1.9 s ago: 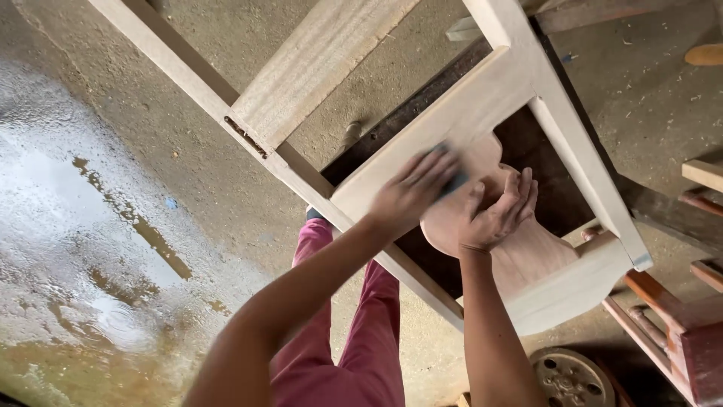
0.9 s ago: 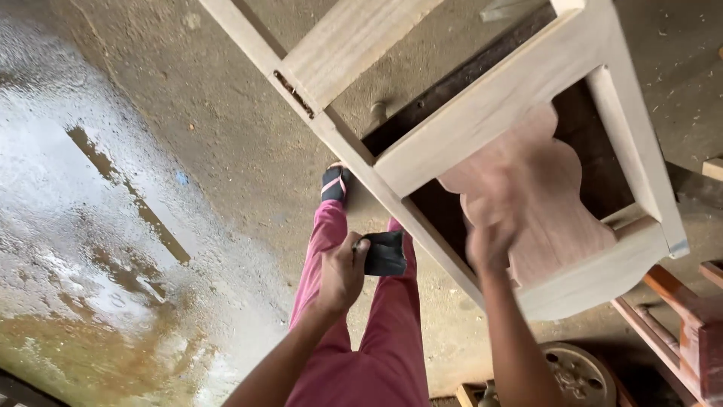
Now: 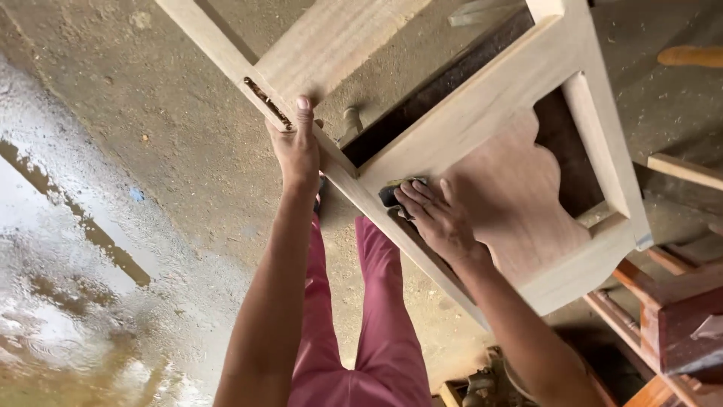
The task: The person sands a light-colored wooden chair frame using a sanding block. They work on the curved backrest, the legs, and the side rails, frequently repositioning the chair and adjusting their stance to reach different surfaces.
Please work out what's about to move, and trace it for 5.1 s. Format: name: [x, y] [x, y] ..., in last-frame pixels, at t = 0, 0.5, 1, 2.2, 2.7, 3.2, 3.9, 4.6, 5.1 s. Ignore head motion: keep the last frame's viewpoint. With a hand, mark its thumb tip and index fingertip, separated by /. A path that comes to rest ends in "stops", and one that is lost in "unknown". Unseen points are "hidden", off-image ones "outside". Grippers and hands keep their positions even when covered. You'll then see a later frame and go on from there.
dark sandpaper pad: [399, 194] [535, 92] [532, 23] [379, 140] [369, 144] [377, 147] [532, 49] [375, 185] [403, 157]
light wooden chair back frame: [390, 70] [393, 59] [407, 42] [408, 32] [418, 43] [414, 42] [405, 23] [401, 26] [397, 26]
left hand: [303, 93]/[280, 94] [289, 94]/[280, 95] [290, 100]/[281, 99] [292, 100]/[277, 95] [297, 108]/[288, 99] [286, 104]/[274, 100] [301, 90]/[233, 69] [335, 127]/[292, 69] [322, 141]/[311, 89]
right hand: [409, 204]/[395, 192] [485, 117]/[493, 89] [500, 71]/[493, 64] [405, 170]/[375, 149] [396, 162]/[366, 141] [394, 158]/[378, 146] [520, 89]/[531, 43] [383, 202]/[367, 170] [408, 168]/[406, 163]

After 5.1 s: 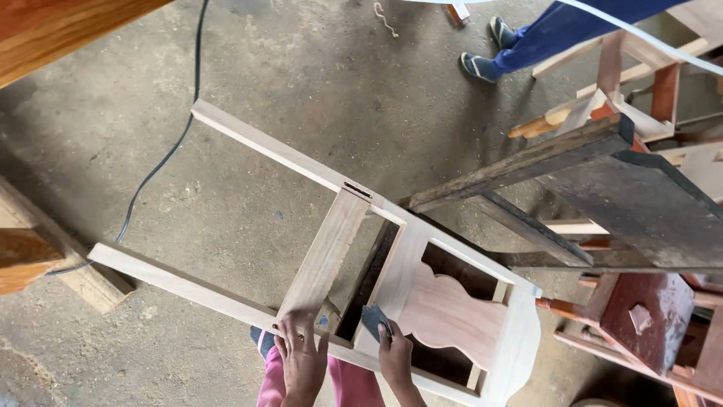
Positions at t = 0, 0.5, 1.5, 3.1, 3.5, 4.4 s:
dark sandpaper pad: [375, 322] [359, 352] [380, 348] [400, 320] [417, 294] [439, 282]
light wooden chair back frame: [341, 263] [339, 268] [339, 268] [374, 271] [377, 278] [380, 276]
left hand: [329, 338]/[313, 313] [351, 337]/[347, 344] [370, 340]/[367, 342] [361, 280]/[332, 282] [367, 285]/[337, 281] [370, 284]/[343, 288]
right hand: [381, 327]/[379, 324] [364, 350]/[356, 344] [384, 334]/[373, 339] [429, 315]/[431, 301] [404, 309]/[407, 287] [428, 294]/[436, 270]

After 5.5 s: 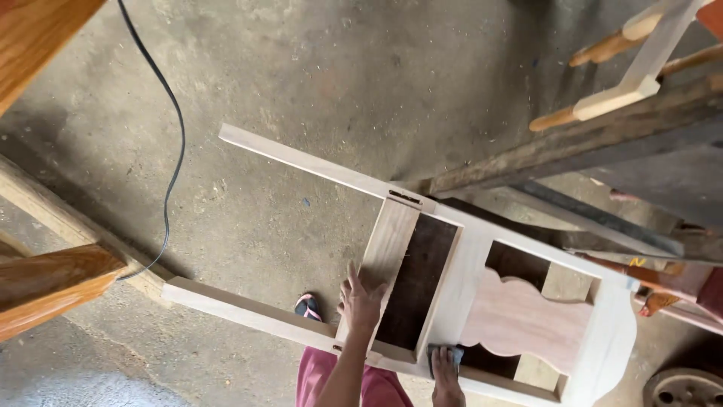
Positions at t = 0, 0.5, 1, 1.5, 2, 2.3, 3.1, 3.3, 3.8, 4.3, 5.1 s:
dark sandpaper pad: [446, 357] [457, 308] [457, 282] [438, 332] [438, 333] [463, 257] [440, 351] [446, 333] [451, 315] [485, 243] [482, 261]
right hand: [435, 373]/[431, 348] [454, 326]/[462, 301] [447, 299]/[448, 275] [445, 355]/[435, 326] [435, 347]/[427, 322] [457, 269]/[455, 245] [435, 357]/[434, 332] [443, 340]/[439, 317] [443, 327]/[446, 304] [480, 259]/[487, 237] [478, 265]/[481, 246]

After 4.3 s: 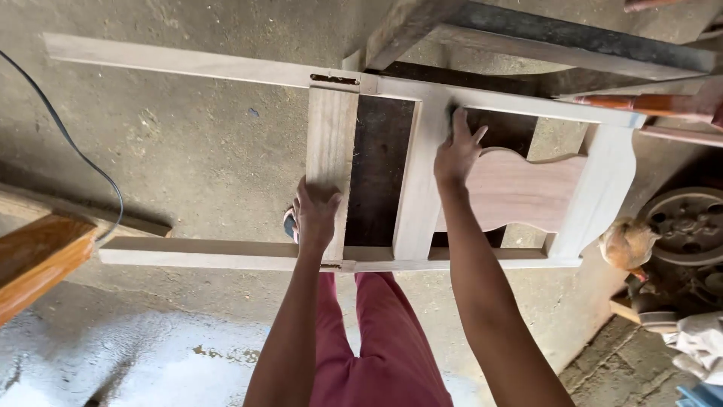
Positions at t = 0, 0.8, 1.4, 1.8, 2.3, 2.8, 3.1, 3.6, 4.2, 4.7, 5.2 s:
dark sandpaper pad: [456, 115] [454, 138] [444, 147] [401, 217] [399, 232] [412, 246] [437, 186] [431, 228] [453, 111] [421, 156] [421, 150]
right hand: [453, 136]/[457, 107] [449, 145]/[450, 121] [432, 165]/[432, 135] [401, 236]/[392, 215] [398, 243]/[389, 223] [408, 261]/[403, 239] [429, 209]/[428, 185] [425, 244]/[421, 226] [459, 132]/[447, 103] [422, 168]/[415, 143] [417, 162]/[412, 136]

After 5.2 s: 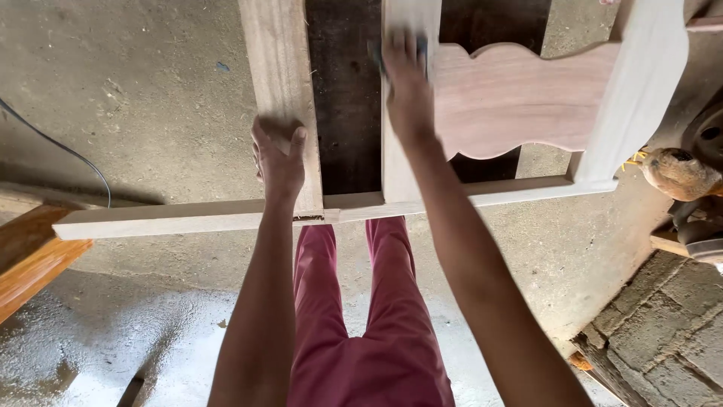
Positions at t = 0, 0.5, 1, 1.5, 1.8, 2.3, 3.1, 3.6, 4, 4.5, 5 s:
dark sandpaper pad: [398, 52] [430, 186] [433, 181] [401, 248] [393, 268] [421, 201] [421, 202] [429, 186] [469, 183] [436, 193] [437, 178]
left hand: [300, 124]/[257, 115] [300, 123]/[256, 114] [301, 124]/[258, 114] [404, 215]/[402, 228] [387, 245]/[380, 227] [374, 203]/[381, 165] [376, 202]/[385, 168] stops
right hand: [396, 71]/[381, 31] [420, 190]/[424, 184] [427, 180]/[427, 194] [399, 249]/[402, 238] [376, 283]/[385, 251] [419, 207]/[419, 195] [424, 206]/[422, 195] [427, 193]/[429, 179] [466, 180]/[455, 191] [430, 187]/[424, 204] [433, 169]/[427, 188]

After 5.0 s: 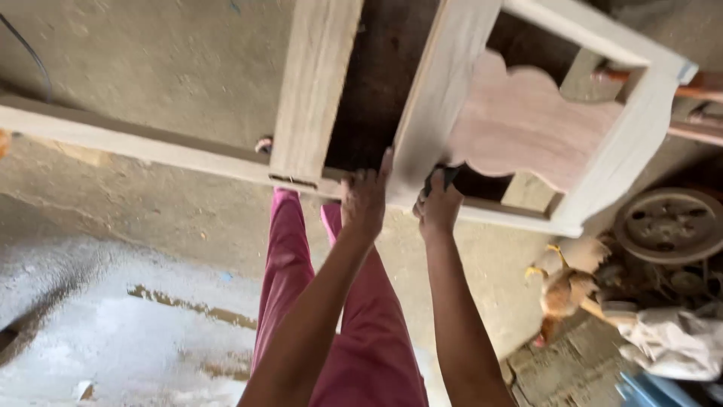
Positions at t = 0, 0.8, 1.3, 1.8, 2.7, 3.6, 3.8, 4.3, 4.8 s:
dark sandpaper pad: [441, 179] [573, 77] [565, 121] [585, 129] [596, 61] outside [505, 10] [605, 73] [590, 88]
light wooden chair back frame: [337, 77] [345, 66] [349, 70] [343, 43] [341, 59] [341, 64] [328, 89] outside [377, 5]
left hand: [373, 188]/[387, 152] [415, 194]/[383, 149] [395, 179]/[369, 142] [346, 147]/[297, 95] [334, 142]/[284, 85] outside outside outside outside/[192, 27]
right hand: [438, 169]/[429, 187] [567, 66]/[565, 87] [546, 117]/[543, 116] [564, 138]/[573, 120] [603, 49]/[610, 43] outside/[483, 0] outside [626, 84]/[661, 79] [620, 95]/[636, 114]

